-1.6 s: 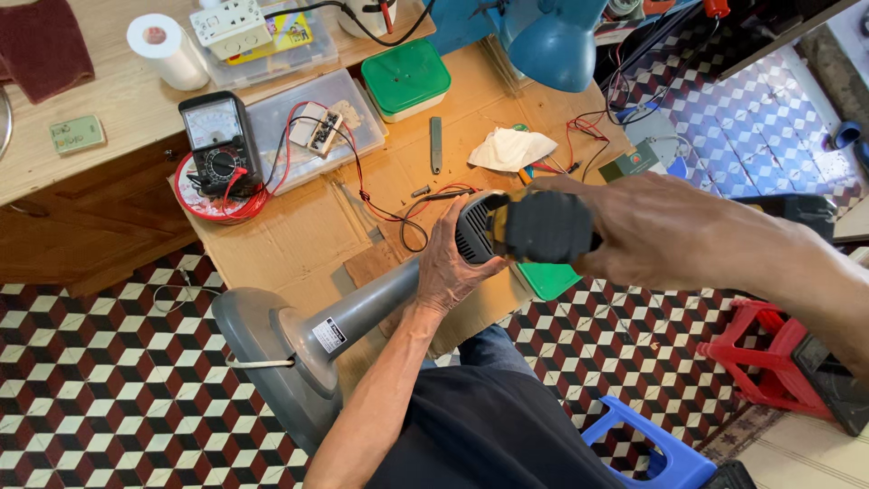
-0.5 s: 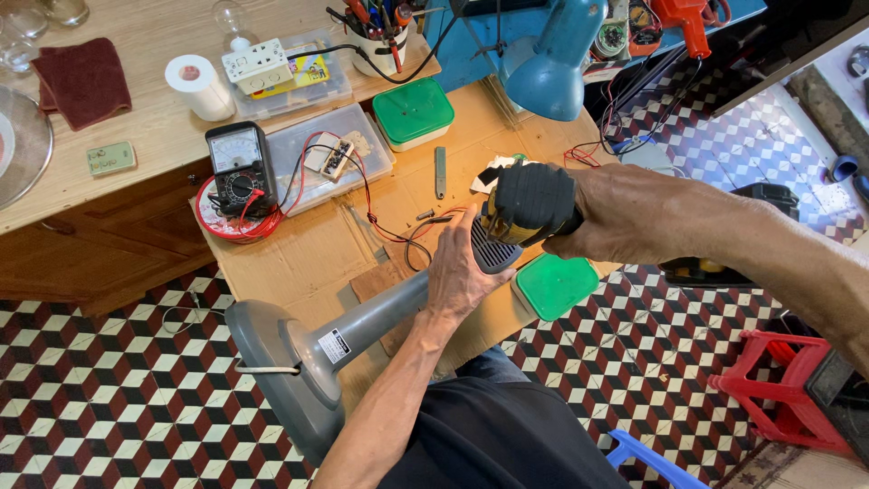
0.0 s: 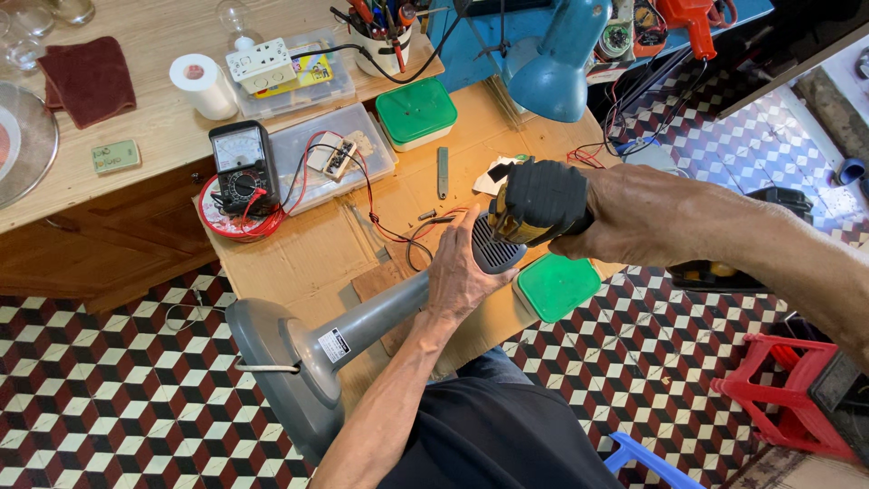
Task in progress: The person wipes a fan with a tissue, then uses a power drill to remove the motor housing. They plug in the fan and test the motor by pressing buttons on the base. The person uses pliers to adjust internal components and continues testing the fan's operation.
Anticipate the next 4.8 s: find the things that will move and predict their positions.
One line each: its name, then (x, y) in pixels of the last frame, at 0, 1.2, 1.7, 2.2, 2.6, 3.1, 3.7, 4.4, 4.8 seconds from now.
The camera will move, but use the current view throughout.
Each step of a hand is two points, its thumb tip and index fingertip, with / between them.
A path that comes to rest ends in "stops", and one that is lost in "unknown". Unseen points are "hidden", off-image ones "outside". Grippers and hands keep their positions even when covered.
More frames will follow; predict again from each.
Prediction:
yellow and black cordless drill: (540, 202) (646, 220) (616, 225) (576, 199) (571, 195) (619, 222) (673, 250) (655, 290) (662, 320)
grey table fan without blades: (356, 330) (384, 319) (384, 319) (384, 319) (384, 319) (384, 319) (372, 316) stops
grey vented motor housing: (494, 244) (326, 227) (326, 196) (300, 222) (310, 243) (315, 234) stops
left hand: (521, 274)/(478, 205) (280, 223)/(268, 222) (266, 223)/(309, 215) (289, 210)/(246, 224) (327, 243)/(279, 243) (373, 218)/(347, 206) (487, 254)/(467, 227) (477, 248)/(466, 232) (474, 250)/(464, 237)
right hand: (559, 253)/(588, 247) (638, 242)/(624, 234) (600, 241)/(588, 237) (565, 205)/(564, 194) (560, 200)/(553, 190) (600, 228)/(602, 212) (646, 271)/(650, 252) (630, 304)/(633, 287) (633, 330)/(637, 306)

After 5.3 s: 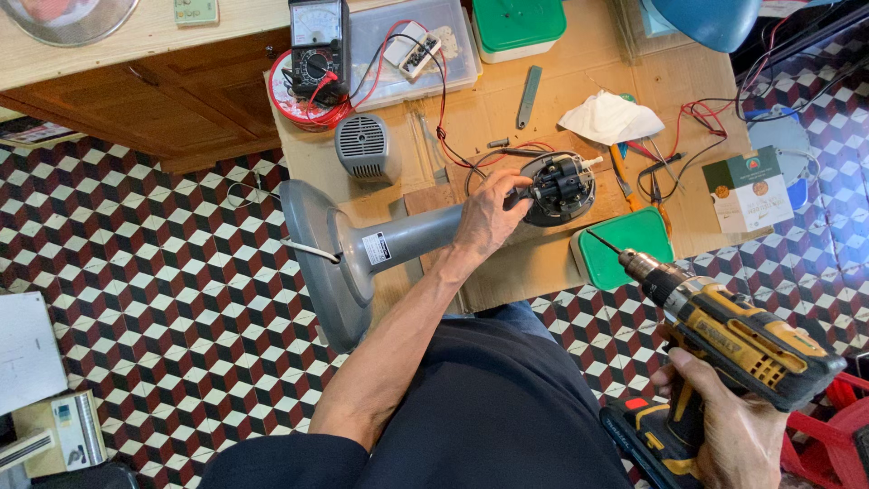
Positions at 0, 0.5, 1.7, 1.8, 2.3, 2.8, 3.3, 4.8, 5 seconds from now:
yellow and black cordless drill: (726, 353) (787, 351) outside outside outside outside outside (763, 345) (764, 297)
grey table fan without blades: (401, 240) (441, 220) (417, 230) (415, 234) (402, 230) (397, 228) (403, 231) (419, 286) (455, 270)
left hand: (528, 200)/(527, 183) (431, 204)/(429, 173) (484, 224)/(470, 196) (484, 224)/(470, 194) (486, 226)/(472, 200) (495, 228)/(474, 198) (498, 227)/(480, 196) (479, 218)/(446, 210) (488, 173)/(463, 173)
right hand: (679, 355)/(694, 325) (728, 362)/(747, 342) outside outside outside outside outside (739, 355)/(733, 329) (735, 307)/(726, 286)

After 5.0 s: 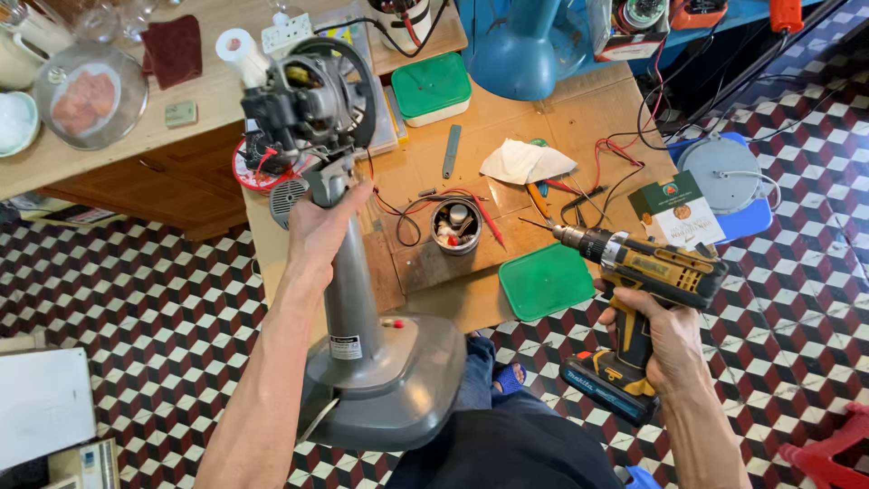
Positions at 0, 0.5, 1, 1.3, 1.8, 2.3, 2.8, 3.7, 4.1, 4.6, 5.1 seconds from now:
yellow and black cordless drill: (648, 283) (730, 226) (800, 179) (865, 182) (819, 187) (708, 183) (691, 173) (682, 183) (682, 183) (676, 186) (672, 184)
grey table fan without blades: (346, 272) (401, 271) (459, 235) (505, 227) (539, 212) (533, 224) (533, 219) (526, 214) (526, 215) (527, 220) (533, 220)
left hand: (364, 185)/(354, 188) (339, 193)/(348, 206) (396, 223)/(385, 218) (456, 220)/(435, 221) (489, 205)/(476, 213) (483, 216)/(464, 248) (478, 212)/(473, 225) (478, 205)/(477, 222) (480, 206)/(477, 222) (485, 211)/(476, 217) (496, 212)/(470, 215)
right hand: (620, 294)/(618, 276) (698, 242)/(707, 218) (775, 197)/(776, 182) (838, 202)/(836, 184) (789, 206)/(778, 178) (677, 212)/(664, 187) (668, 204)/(658, 176) (656, 213)/(645, 181) (654, 210)/(644, 178) (653, 218)/(641, 186) (648, 215)/(638, 183)

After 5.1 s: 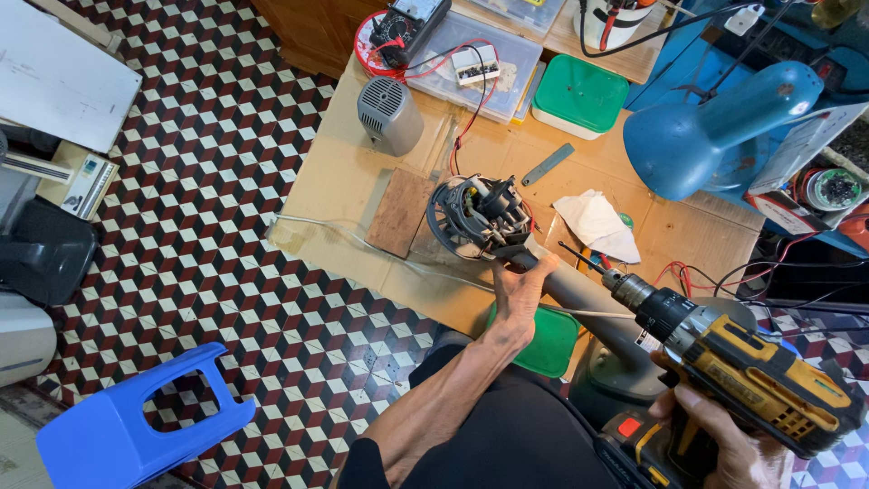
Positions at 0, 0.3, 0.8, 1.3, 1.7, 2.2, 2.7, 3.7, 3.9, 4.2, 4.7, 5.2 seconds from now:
yellow and black cordless drill: (733, 380) (731, 376) (726, 370) (704, 346) (693, 340) (689, 338) (856, 478) (627, 260) (624, 248) (609, 248) (589, 279) (589, 279)
grey table fan without blades: (577, 296) (575, 293) (571, 294) (572, 283) (568, 278) (571, 272) (580, 300) (208, 257) (200, 178) (211, 126) (222, 100) (245, 64)
grey vented motor housing: (390, 115) (390, 115) (390, 115) (390, 115) (390, 115) (390, 115) (390, 115) (390, 115) (390, 115) (390, 115) (384, 102) (434, 108)
left hand: (552, 262)/(528, 245) (553, 262)/(531, 249) (555, 261)/(534, 243) (539, 246)/(532, 235) (537, 242)/(531, 231) (540, 235)/(532, 226) (536, 230)/(532, 230) (179, 189)/(164, 149) (219, 168)/(199, 136) (247, 135)/(241, 127) (264, 143)/(260, 128) (237, 113)/(271, 106)
right hand: (684, 386)/(701, 350) (680, 386)/(698, 347) (678, 384)/(689, 352) (659, 356)/(658, 335) (653, 351)/(652, 328) (648, 348)/(647, 336) (750, 438)/(754, 409) (611, 275)/(660, 244) (611, 271)/(660, 243) (609, 268)/(654, 247) (371, 131)/(394, 68) (418, 128)/(453, 75)

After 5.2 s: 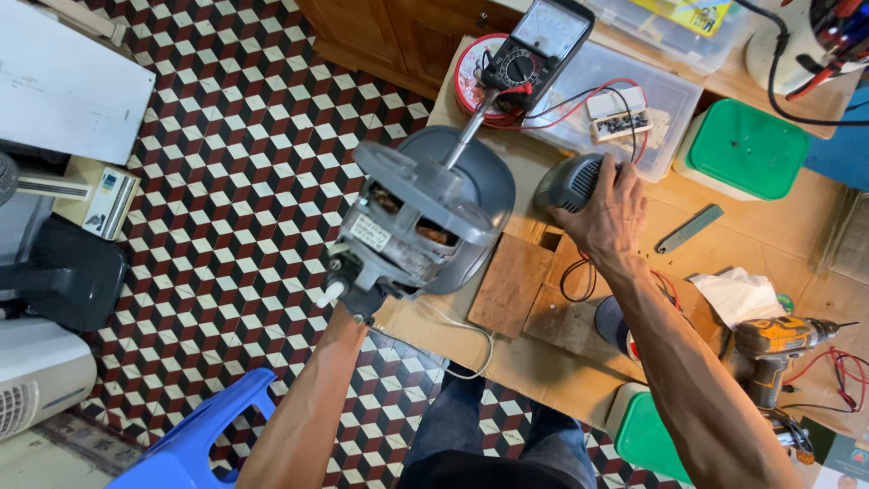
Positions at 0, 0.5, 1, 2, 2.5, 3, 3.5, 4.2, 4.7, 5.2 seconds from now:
grey table fan without blades: (428, 224) (402, 259) (373, 276) (391, 304) (391, 304) (391, 304) (414, 258) (413, 276) (464, 287) (514, 272)
grey vented motor housing: (576, 187) (587, 221) stops
fan power cord with plug: (482, 346) (482, 346) (435, 330) (447, 382) (829, 481) (738, 348) (737, 322) outside outside outside
left hand: (364, 231)/(399, 213) (359, 222)/(396, 209) (353, 261)/(383, 255) outside (357, 480)/(357, 460) (417, 356)/(373, 302) (416, 233)/(414, 214) (425, 252)/(409, 228) (462, 267)/(426, 242) (578, 352)/(558, 310)
right hand: (552, 211)/(610, 154) (530, 311)/(560, 273) (426, 352)/(426, 328) (443, 449)/(415, 430) outside outside/(763, 445) (779, 371)/(781, 335) outside outside outside

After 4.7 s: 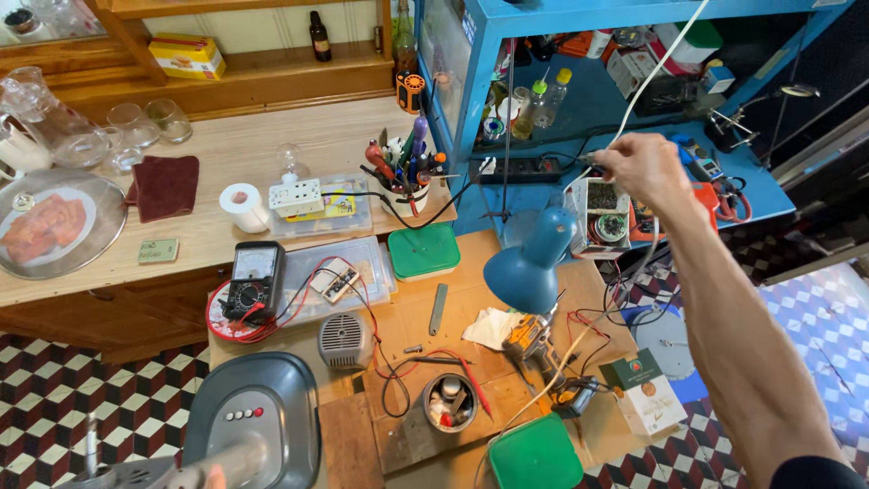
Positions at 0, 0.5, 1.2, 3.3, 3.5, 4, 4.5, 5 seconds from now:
grey table fan without blades: (224, 455) (248, 416) (248, 416) (216, 451) (221, 453) (216, 461) (231, 484) (236, 483)
fan power cord with plug: (597, 160) (516, 161) (512, 167) (484, 348) stops
left hand: (266, 442)/(223, 448) (402, 428)/(370, 411) (493, 291)/(463, 265) (237, 452)/(213, 462) outside/(201, 456) outside/(200, 468) (220, 487)/(230, 462) outside/(232, 468)
right hand: (598, 155)/(604, 161) (518, 151)/(526, 150) (511, 162)/(509, 154) (482, 263)/(481, 254) (429, 370)/(424, 355) (275, 410)/(249, 385) (279, 407)/(245, 395) (278, 403)/(241, 397)

